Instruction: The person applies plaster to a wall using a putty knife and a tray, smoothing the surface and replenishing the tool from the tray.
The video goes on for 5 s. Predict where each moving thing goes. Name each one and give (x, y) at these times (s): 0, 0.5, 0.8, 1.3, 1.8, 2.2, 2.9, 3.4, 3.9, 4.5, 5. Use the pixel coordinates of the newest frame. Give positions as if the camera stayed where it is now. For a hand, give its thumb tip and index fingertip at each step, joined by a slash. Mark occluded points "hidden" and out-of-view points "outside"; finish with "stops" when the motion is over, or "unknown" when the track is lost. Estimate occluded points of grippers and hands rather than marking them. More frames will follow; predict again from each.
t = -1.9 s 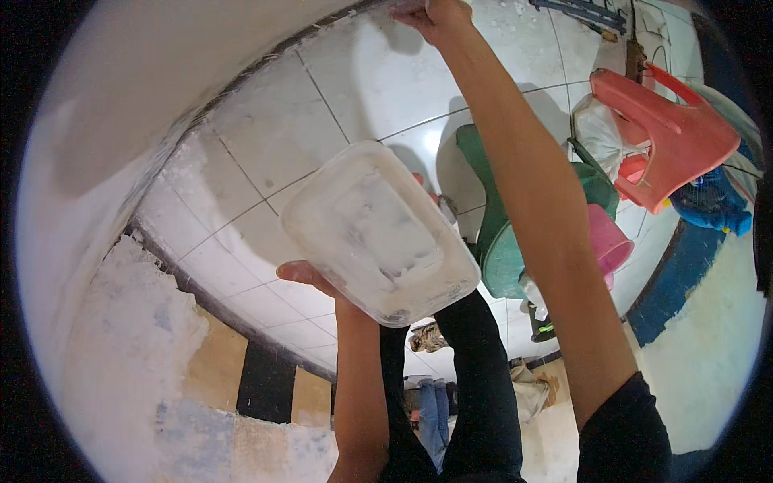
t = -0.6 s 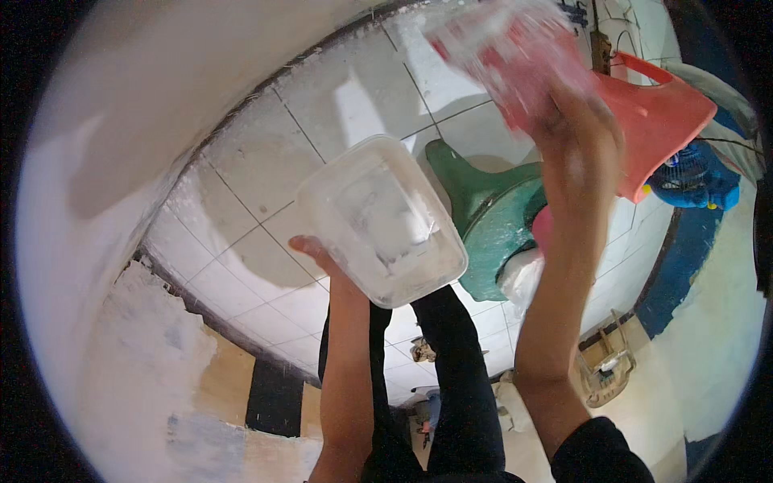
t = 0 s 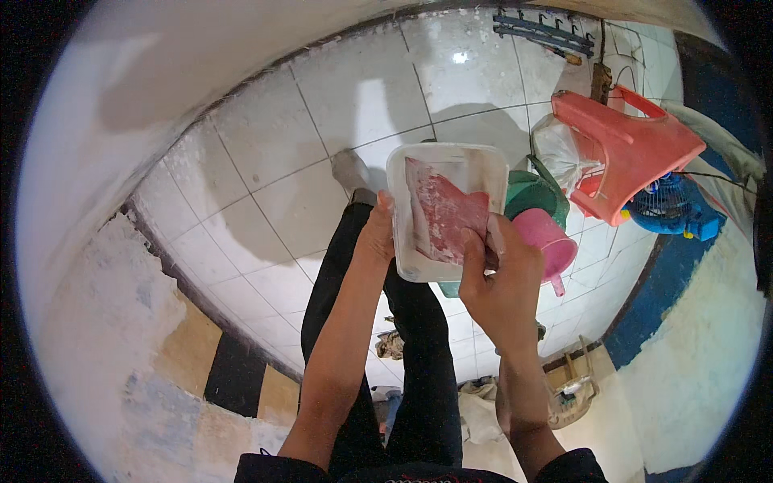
translucent white plastic plaster tray: (447, 213) (442, 205) (421, 192) (402, 187) hidden hidden hidden (350, 193) (356, 190) (376, 185) (410, 190)
red plastic putty knife: (449, 215) (471, 210) (500, 181) (481, 27) (463, 20) (415, 23) (415, 24) (463, 31) (497, 31) (522, 32) (625, 73)
left hand: (380, 200)/(430, 185) (397, 189)/(421, 181) (330, 185)/(397, 147) (307, 191)/(382, 142) unknown
right hand: (473, 238)/(475, 237) (495, 215)/(490, 204) (512, 194)/(501, 174) (487, 20)/(480, 15) (468, 6)/(464, 10) (427, 17)/(422, 15) (432, 4)/(421, 6) (499, 15)/(481, 10) (507, 1)/outside (539, 21)/(531, 14) (628, 104)/(634, 92)

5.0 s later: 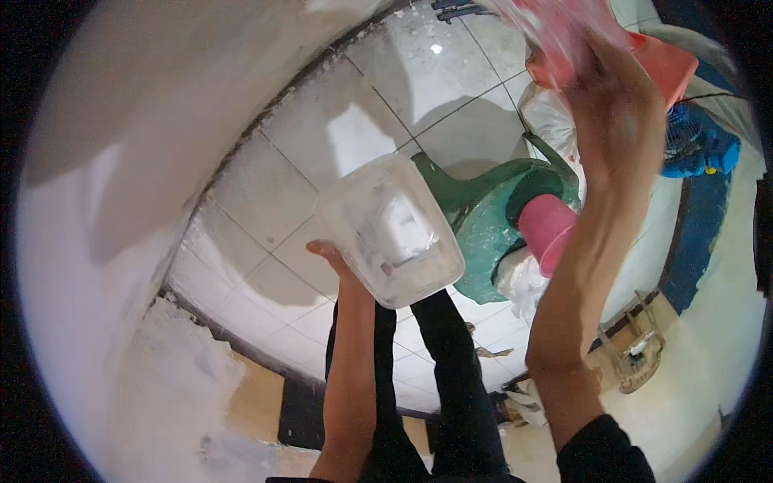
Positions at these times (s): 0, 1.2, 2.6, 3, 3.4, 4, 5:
red plastic putty knife: (559, 27) (465, 220) (474, 9) (430, 18) (398, 27) (379, 42) (304, 62)
left hand: (303, 250)/(355, 190) (381, 235)/(396, 197) unknown
right hand: (575, 64)/(579, 45) (489, 215)/(479, 208) (426, 5)/(423, 3) (429, 8)/(425, 6) (420, 17)/(410, 15) (397, 26)/(385, 29) (321, 44)/(311, 45)

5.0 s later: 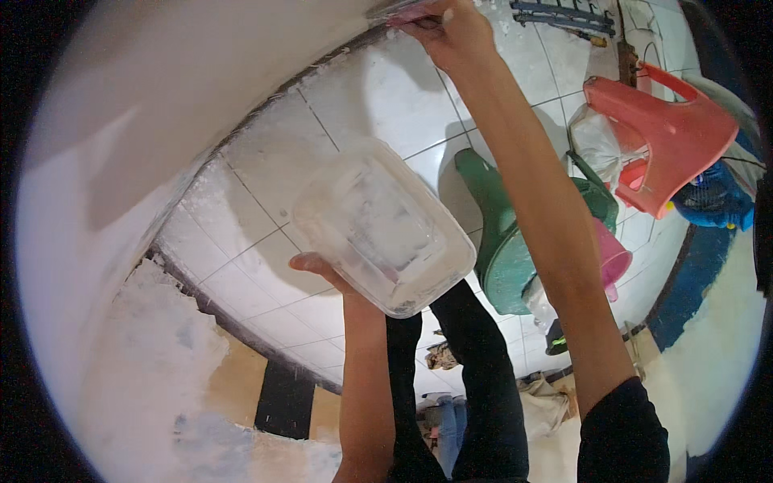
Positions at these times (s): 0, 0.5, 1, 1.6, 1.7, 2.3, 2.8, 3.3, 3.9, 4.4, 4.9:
translucent white plastic plaster tray: hidden (391, 227) (395, 226) hidden hidden hidden hidden (447, 188) (460, 183) (431, 177) (401, 174)
red plastic putty knife: (403, 12) (436, 46) (392, 11) (528, 29) (521, 21) hidden hidden (553, 11) (545, 10) (539, 0) (546, 7)
right hand: outside (451, 37)/(435, 34) outside (543, 31)/(531, 21) (535, 17)/(525, 10) (606, 0)/outside outside (566, 2)/outside outside outside outside

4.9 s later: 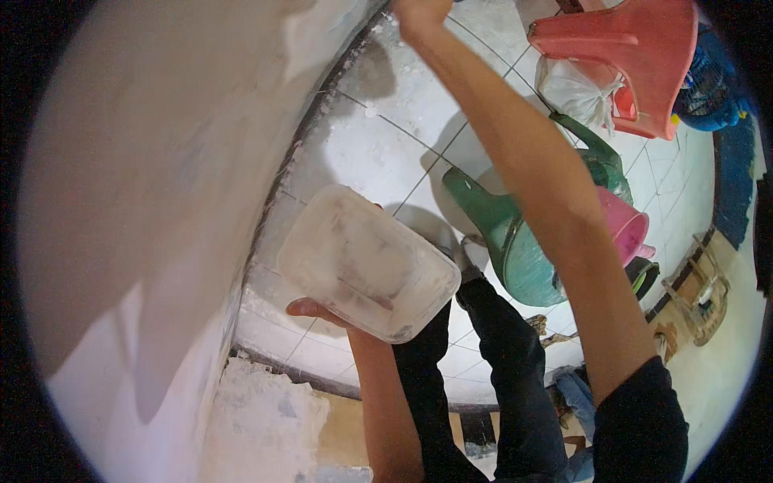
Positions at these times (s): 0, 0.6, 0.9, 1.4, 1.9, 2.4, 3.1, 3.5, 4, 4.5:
translucent white plastic plaster tray: (368, 263) (367, 271) (391, 262) hidden hidden (382, 261) (380, 271) (405, 267) (407, 253) (418, 299)
red plastic putty knife: (428, 3) (441, 5) (447, 6) hidden hidden (409, 12) (362, 69) (388, 48) (426, 21) (438, 15)
left hand: (295, 310)/(328, 227) (297, 320)/(326, 233) (316, 311)/(353, 219) unknown
right hand: outside outside outside outside outside outside (369, 68)/(367, 65) outside outside/(419, 7) outside

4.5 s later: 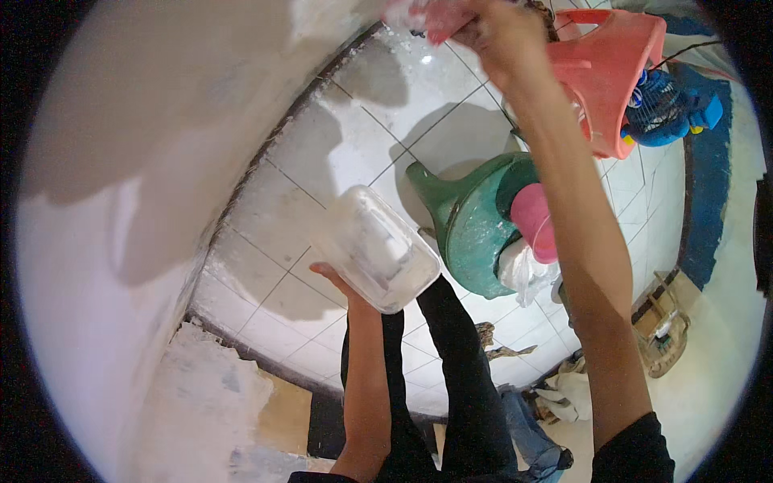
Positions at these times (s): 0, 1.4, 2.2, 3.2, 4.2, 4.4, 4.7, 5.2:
translucent white plastic plaster tray: (376, 249) outside outside hidden hidden hidden hidden hidden
red plastic putty knife: (432, 16) (518, 389) (626, 457) hidden hidden hidden hidden hidden
left hand: (312, 263)/(351, 213) outside/(313, 460) outside unknown
right hand: outside (550, 403)/(538, 390) (630, 466)/(630, 453) unknown

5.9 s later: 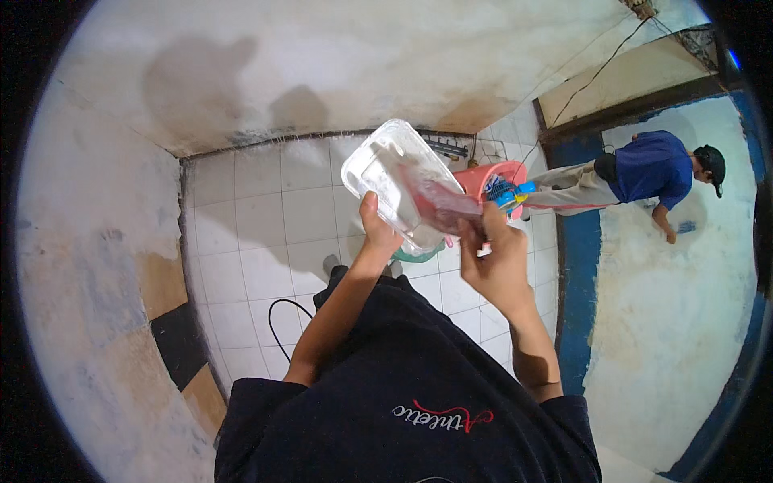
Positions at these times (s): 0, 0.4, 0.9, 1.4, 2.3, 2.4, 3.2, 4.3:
translucent white plastic plaster tray: (400, 185) (405, 182) (407, 180) (401, 186) (401, 191) (402, 192) (403, 200) (392, 190)
red plastic putty knife: (437, 200) (458, 179) (450, 155) (428, 160) (394, 187) (392, 184) (398, 196) (387, 190)
left hand: (365, 192)/(391, 161) (370, 194)/(388, 155) (374, 184)/(400, 153) (375, 185)/(402, 155) (358, 201)/(395, 168) (359, 200)/(392, 172) (375, 208)/(398, 173) (345, 182)/(383, 154)
right hand: (469, 232)/(477, 220) (473, 204)/(477, 197) (464, 184)/(464, 175) (447, 184)/(449, 177) (419, 207)/(417, 180) (414, 214)/(411, 186) (436, 216)/(425, 192) (419, 202)/(417, 188)

